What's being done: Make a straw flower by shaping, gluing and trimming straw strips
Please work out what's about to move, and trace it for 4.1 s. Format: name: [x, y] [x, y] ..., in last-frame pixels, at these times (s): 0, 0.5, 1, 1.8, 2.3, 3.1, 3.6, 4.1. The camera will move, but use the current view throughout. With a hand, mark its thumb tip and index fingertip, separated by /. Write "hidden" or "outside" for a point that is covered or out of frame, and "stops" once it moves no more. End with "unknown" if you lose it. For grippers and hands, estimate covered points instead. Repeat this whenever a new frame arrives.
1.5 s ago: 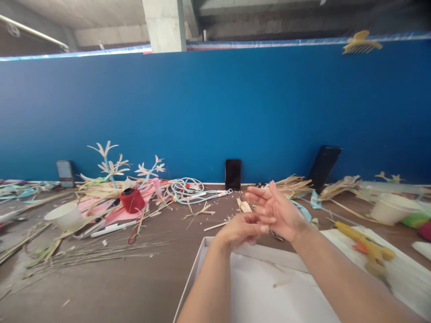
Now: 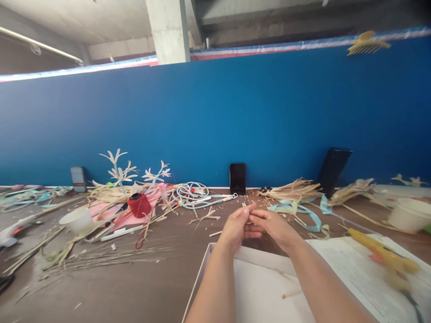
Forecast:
small straw flower sprig: [205, 216] [205, 216] [219, 217] [227, 212] [232, 210] [199, 217] stops
left hand: [249, 209]/[254, 205] [229, 203]/[231, 201] [207, 210]/[208, 211] [186, 213]/[180, 215] [214, 201]/[214, 198] [191, 209]/[189, 209] [183, 201]/[183, 199] [259, 224]/[256, 206]
right hand: [249, 214]/[243, 214] [260, 204]/[259, 207] [264, 206]/[264, 208] [270, 202]/[268, 206] [268, 208]/[269, 211] [262, 211]/[265, 213] [263, 209]/[264, 211] [269, 208]/[267, 209]

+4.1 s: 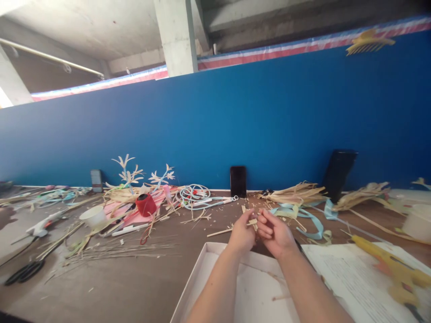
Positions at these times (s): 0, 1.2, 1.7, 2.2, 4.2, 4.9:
long straw strip: [220, 232] [220, 232] [220, 232] [238, 224] [270, 189] [275, 188]
left hand: [255, 226]/[253, 208] [236, 213]/[241, 212] [231, 213]/[233, 210] [234, 226]/[236, 229] [229, 213]/[231, 215] [269, 247]/[274, 250]

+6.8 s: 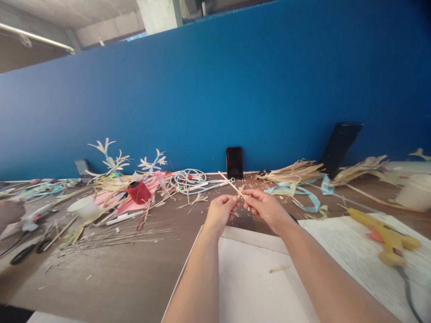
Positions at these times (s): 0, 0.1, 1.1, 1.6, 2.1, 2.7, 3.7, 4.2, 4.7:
long straw strip: [231, 184] [229, 187] [232, 183] [225, 189] [229, 192] [268, 172] [259, 173] [238, 182] [236, 182]
thin short straw piece: [240, 192] [240, 190] [239, 196] [237, 198] [239, 200] [253, 247] [261, 257] stops
folded short straw piece: [278, 269] [278, 269] [278, 269] [278, 269] [278, 269] [278, 269] [266, 223] [248, 200] [247, 199]
left hand: [239, 197]/[239, 201] [238, 197]/[238, 201] [237, 201]/[236, 204] [237, 200]/[236, 203] [237, 200]/[237, 204] [251, 244]/[250, 246] [257, 233]/[260, 233] [247, 207]/[250, 209] [247, 206]/[249, 206]
right hand: [244, 196]/[240, 192] [242, 198]/[237, 192] [251, 195]/[242, 187] [241, 200]/[234, 196] [245, 201]/[238, 193] [275, 185]/[273, 179] [266, 186]/[261, 184] [253, 201]/[244, 197] [252, 196]/[248, 197]

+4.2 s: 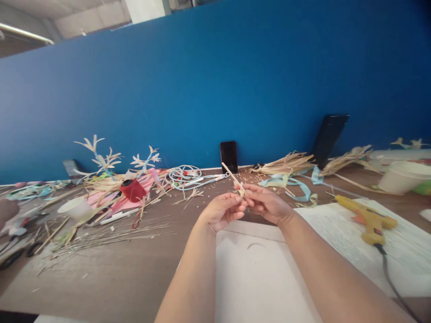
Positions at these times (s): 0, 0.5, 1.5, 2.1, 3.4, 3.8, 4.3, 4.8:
long straw strip: [232, 175] [231, 175] [239, 168] [241, 173] [229, 182] [226, 183] [223, 181] [248, 169]
folded short straw piece: [242, 192] [241, 191] [234, 185] [234, 187] [239, 189] [238, 186] [237, 185] [233, 185]
left hand: [242, 199]/[244, 200] [241, 197]/[243, 198] [235, 195]/[236, 195] [233, 198]/[236, 198] [241, 196]/[242, 197] [236, 194]/[238, 196] [234, 189]/[233, 196] [230, 190]/[229, 196]
right hand: [247, 192]/[238, 189] [246, 188]/[242, 189] [247, 184]/[243, 176] [248, 184]/[245, 178] [242, 191]/[239, 193] [240, 192]/[235, 190] [238, 195]/[233, 188] [253, 183]/[253, 173]

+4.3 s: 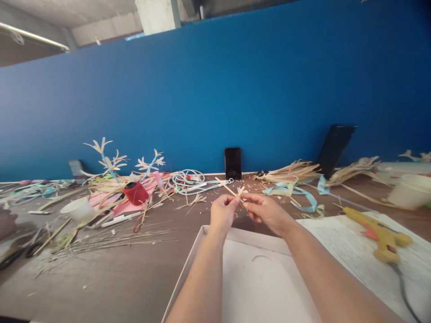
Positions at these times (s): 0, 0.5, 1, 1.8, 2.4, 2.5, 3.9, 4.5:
long straw strip: [228, 188] [254, 177] [231, 192] [238, 184] [277, 171] [276, 171] [268, 159] [261, 159]
folded short straw piece: [241, 192] [237, 192] [239, 194] [238, 195] [256, 254] [246, 233] stops
left hand: [239, 197]/[238, 203] [235, 197]/[234, 203] [237, 201]/[238, 205] [233, 201]/[233, 205] [263, 246]/[255, 250] [259, 250]/[254, 247] [239, 188]/[240, 189] [240, 190]/[239, 193]
right hand: [243, 203]/[237, 195] [258, 191]/[258, 180] [243, 204]/[237, 196] [252, 199]/[246, 190] [276, 186]/[278, 177] [276, 187]/[277, 178] [263, 172]/[263, 168] [258, 173]/[258, 170]

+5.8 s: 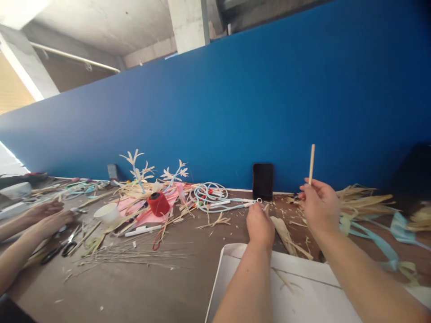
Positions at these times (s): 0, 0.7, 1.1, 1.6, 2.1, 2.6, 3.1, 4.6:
long straw strip: [312, 164] [343, 200] [347, 200] [335, 199] [323, 198] [318, 202] [297, 189] [335, 274]
left hand: [263, 211]/[265, 208] [261, 211]/[260, 205] [279, 217]/[283, 217] [296, 221]/[293, 217] [292, 219]/[291, 222] [288, 222]/[287, 217] [306, 230]/[297, 216] [277, 288]/[283, 294]
right hand: [308, 183]/[308, 179] [332, 218]/[330, 212] [338, 221]/[335, 212] unknown

